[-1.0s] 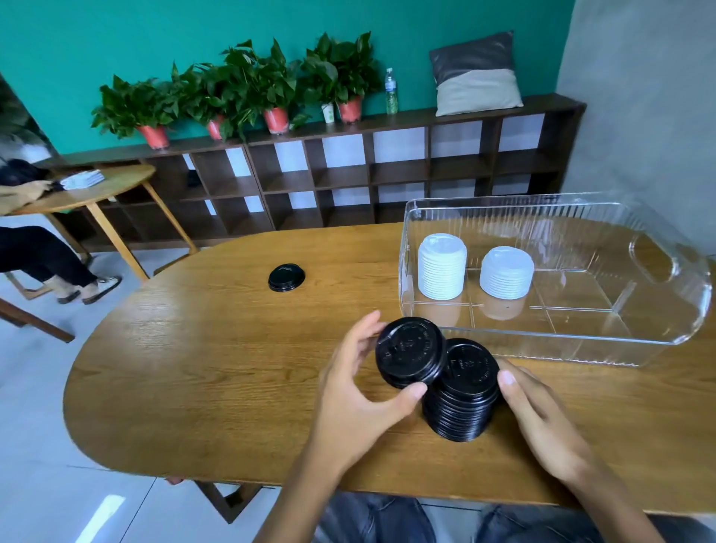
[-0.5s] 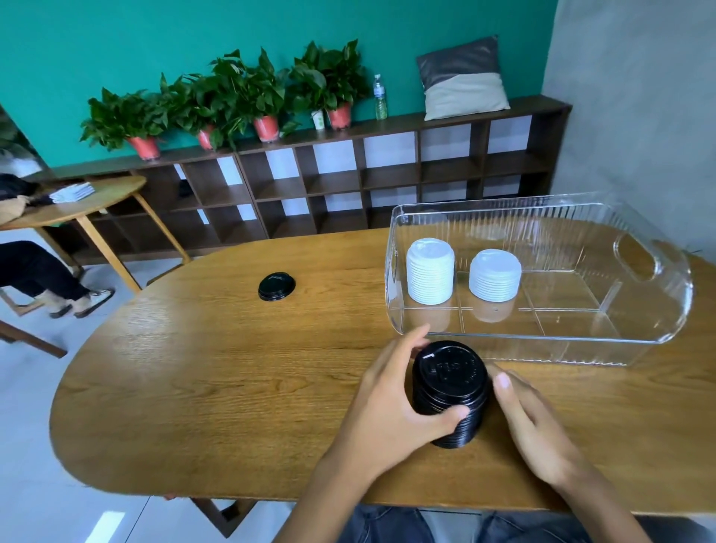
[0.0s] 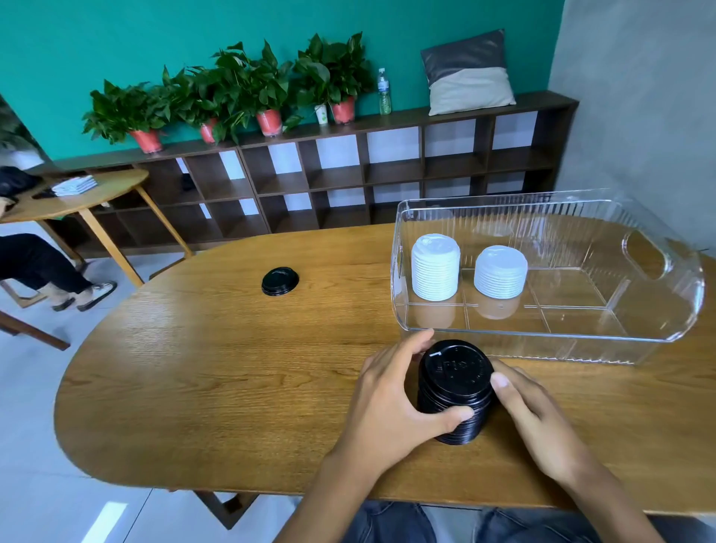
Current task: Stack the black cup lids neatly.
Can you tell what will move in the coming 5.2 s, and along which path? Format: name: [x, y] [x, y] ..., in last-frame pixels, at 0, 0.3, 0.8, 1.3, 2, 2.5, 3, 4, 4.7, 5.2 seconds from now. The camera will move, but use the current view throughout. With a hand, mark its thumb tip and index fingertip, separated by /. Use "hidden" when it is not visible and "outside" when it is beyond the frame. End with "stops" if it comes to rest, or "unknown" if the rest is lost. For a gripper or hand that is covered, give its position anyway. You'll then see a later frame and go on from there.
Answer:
black cup lid: [280, 281] [280, 281] [280, 281] [293, 289] [328, 347] [326, 349] [325, 354] [451, 357] [455, 361] [455, 366]
left hand: [466, 417]/[436, 333] [468, 416]/[432, 326] [286, 298]/[250, 284] [306, 298]/[266, 271] [341, 363]/[315, 309] [348, 359]/[311, 307] [343, 372]/[323, 312] [453, 388]/[426, 316] [454, 395]/[439, 320] [451, 395]/[428, 334]

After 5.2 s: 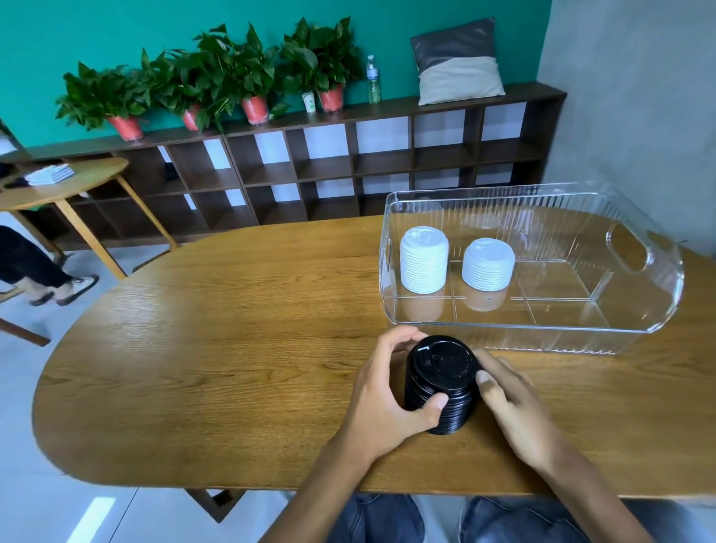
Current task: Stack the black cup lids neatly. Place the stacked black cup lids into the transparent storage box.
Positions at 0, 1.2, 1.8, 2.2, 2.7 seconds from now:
stack of black cup lids: [442, 387] [435, 382] [485, 331] [577, 213] [552, 243]
left hand: [439, 388]/[416, 328] [356, 342]/[343, 322] stops
right hand: [476, 367]/[445, 359] [427, 434]/[445, 340] [475, 387]/[511, 289] [549, 253]/[607, 177] [537, 276]/[573, 209]

